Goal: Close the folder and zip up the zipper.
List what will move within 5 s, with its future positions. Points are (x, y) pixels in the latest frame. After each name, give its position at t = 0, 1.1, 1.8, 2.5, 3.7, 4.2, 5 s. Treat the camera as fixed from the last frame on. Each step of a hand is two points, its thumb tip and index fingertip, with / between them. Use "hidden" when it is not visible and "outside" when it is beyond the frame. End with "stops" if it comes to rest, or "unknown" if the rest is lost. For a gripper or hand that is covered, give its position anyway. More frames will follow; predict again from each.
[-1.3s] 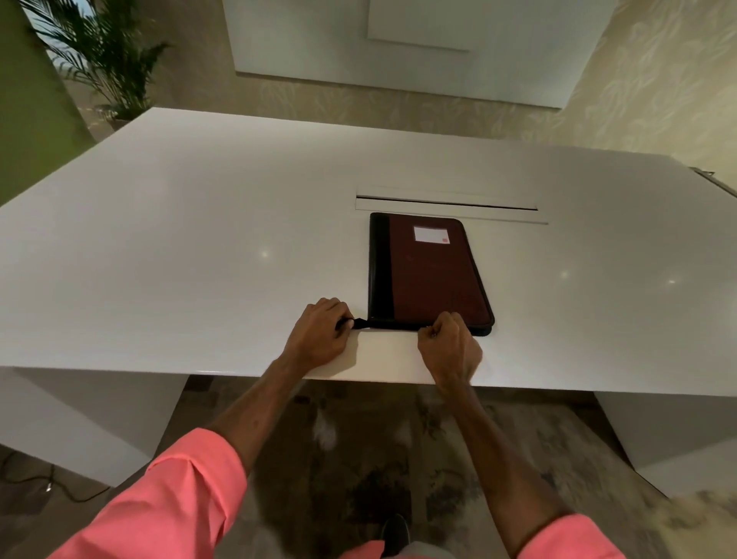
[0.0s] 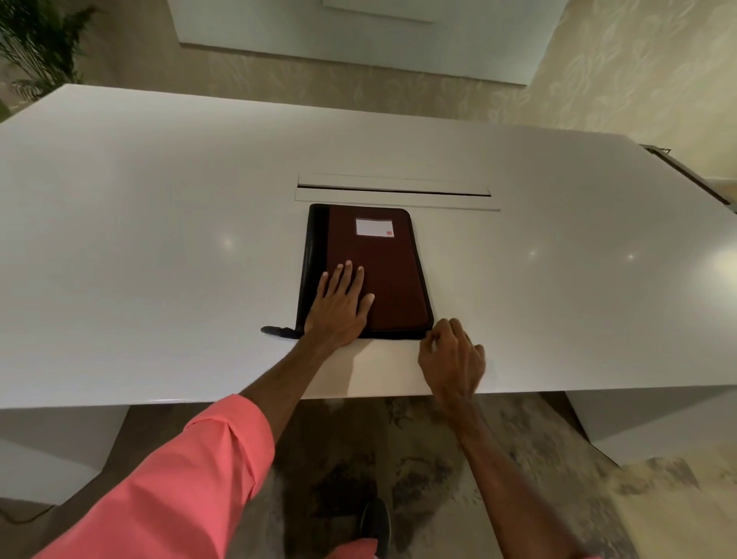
small metal zipper pull: (428, 335) (427, 266) (427, 264) (417, 220) (342, 201) (319, 200) hidden
left hand: (369, 294)/(358, 266) (372, 280)/(361, 271) (351, 230)/(335, 212) stops
right hand: (435, 342)/(436, 347) (437, 264)/(438, 270) (432, 264)/(436, 269) (424, 220)/(426, 224) (342, 197)/(343, 198) (321, 197)/(321, 199) (366, 205)/(359, 199)

